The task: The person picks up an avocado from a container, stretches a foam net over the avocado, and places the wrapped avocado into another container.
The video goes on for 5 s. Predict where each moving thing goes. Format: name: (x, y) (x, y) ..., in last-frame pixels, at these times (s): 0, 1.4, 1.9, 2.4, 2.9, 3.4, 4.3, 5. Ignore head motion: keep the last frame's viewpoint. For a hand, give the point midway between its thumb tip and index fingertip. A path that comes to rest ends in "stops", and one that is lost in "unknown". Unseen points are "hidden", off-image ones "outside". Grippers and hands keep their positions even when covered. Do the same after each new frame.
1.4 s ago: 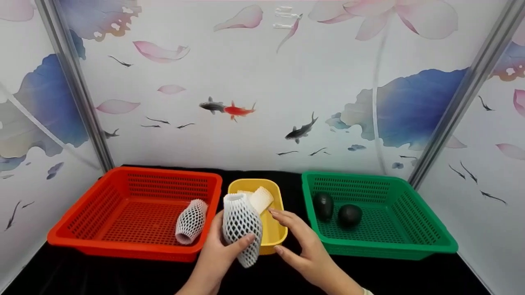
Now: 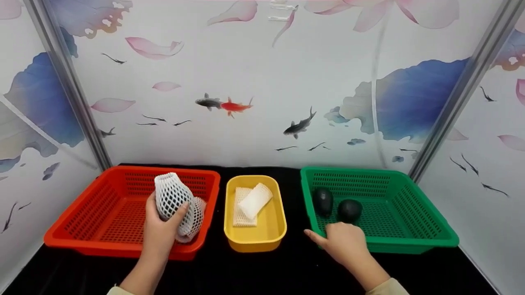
avocado wrapped in white foam net: (174, 201) (164, 205) (162, 213) (162, 215) (164, 216) stops
left hand: (180, 195) (167, 203) (170, 212) (164, 210) (166, 210) (170, 210) (167, 206) (165, 205)

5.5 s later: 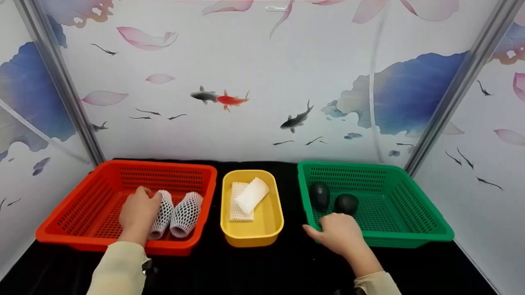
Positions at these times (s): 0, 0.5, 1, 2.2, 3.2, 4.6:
left hand: (160, 195) (172, 189) (195, 192) (217, 194) stops
right hand: (319, 231) (317, 231) (326, 221) (339, 200) (341, 199) (340, 210)

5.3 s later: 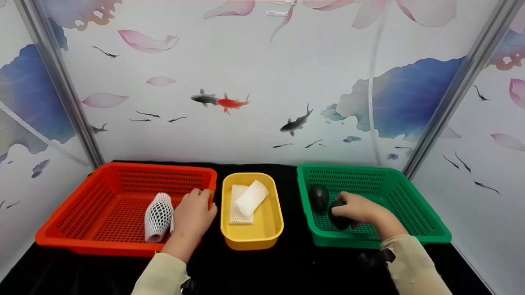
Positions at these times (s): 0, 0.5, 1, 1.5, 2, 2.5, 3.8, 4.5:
dark avocado: (341, 213) (329, 205) (321, 199) stops
left hand: (218, 200) (234, 201) (246, 207) (254, 218) (252, 227) (256, 226) (255, 210) (257, 209)
right hand: (336, 206) (327, 200) (319, 194) (320, 196) (319, 194) (318, 196) stops

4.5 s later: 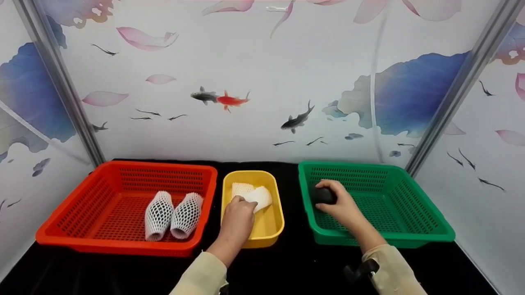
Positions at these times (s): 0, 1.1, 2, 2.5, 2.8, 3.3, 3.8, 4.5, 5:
dark avocado: (323, 196) (324, 196) (324, 196) (323, 196) (324, 197) (323, 197) (323, 197) (328, 185) (320, 192)
white foam net sleeve: (255, 199) (257, 207) (256, 217) (258, 215) (259, 215) (262, 213) stops
left hand: (257, 207) (258, 202) (255, 207) (256, 207) (258, 206) (264, 210) (263, 213) (254, 203) (250, 198)
right hand: (319, 196) (319, 196) (319, 196) (319, 196) (319, 196) (319, 196) (319, 196) (327, 179) (324, 184)

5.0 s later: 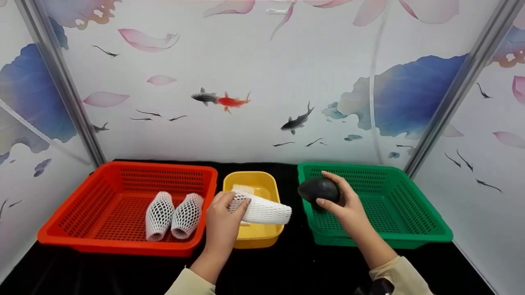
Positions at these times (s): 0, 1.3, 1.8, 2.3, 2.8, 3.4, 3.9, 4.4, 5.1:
dark avocado: (320, 193) (312, 209) (314, 210) (311, 211) (306, 215) (302, 218) (302, 232) (299, 240) (292, 237)
white foam net sleeve: (260, 210) (253, 211) (255, 211) (255, 210) (258, 211) (263, 214) (266, 218) (263, 218) (258, 206)
left hand: (250, 198) (238, 198) (240, 196) (240, 196) (243, 197) (249, 199) (253, 199) (249, 193) (271, 203)
right hand: (323, 185) (325, 200) (325, 202) (322, 207) (316, 214) (312, 216) (303, 224) (297, 237) (290, 235)

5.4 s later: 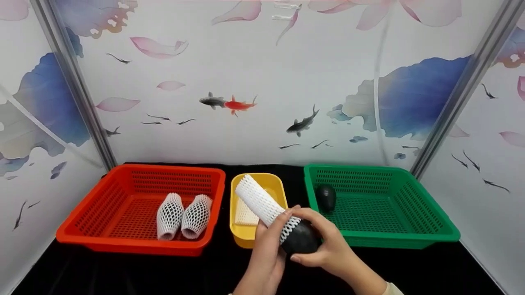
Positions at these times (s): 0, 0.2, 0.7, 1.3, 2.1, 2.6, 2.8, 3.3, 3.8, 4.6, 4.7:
dark avocado: (299, 235) (300, 235) (300, 232) (298, 228) (295, 223) (293, 224) (294, 224) (288, 226) (293, 222) (289, 231) (289, 232)
white foam net sleeve: (265, 206) (266, 205) (264, 209) (264, 210) (269, 209) (267, 209) (269, 209) (267, 210) (277, 203) (272, 207) (272, 208)
right hand: (295, 234) (297, 232) (293, 230) (289, 226) (294, 223) (291, 223) (294, 223) (295, 223) (299, 222) (299, 232) (299, 231)

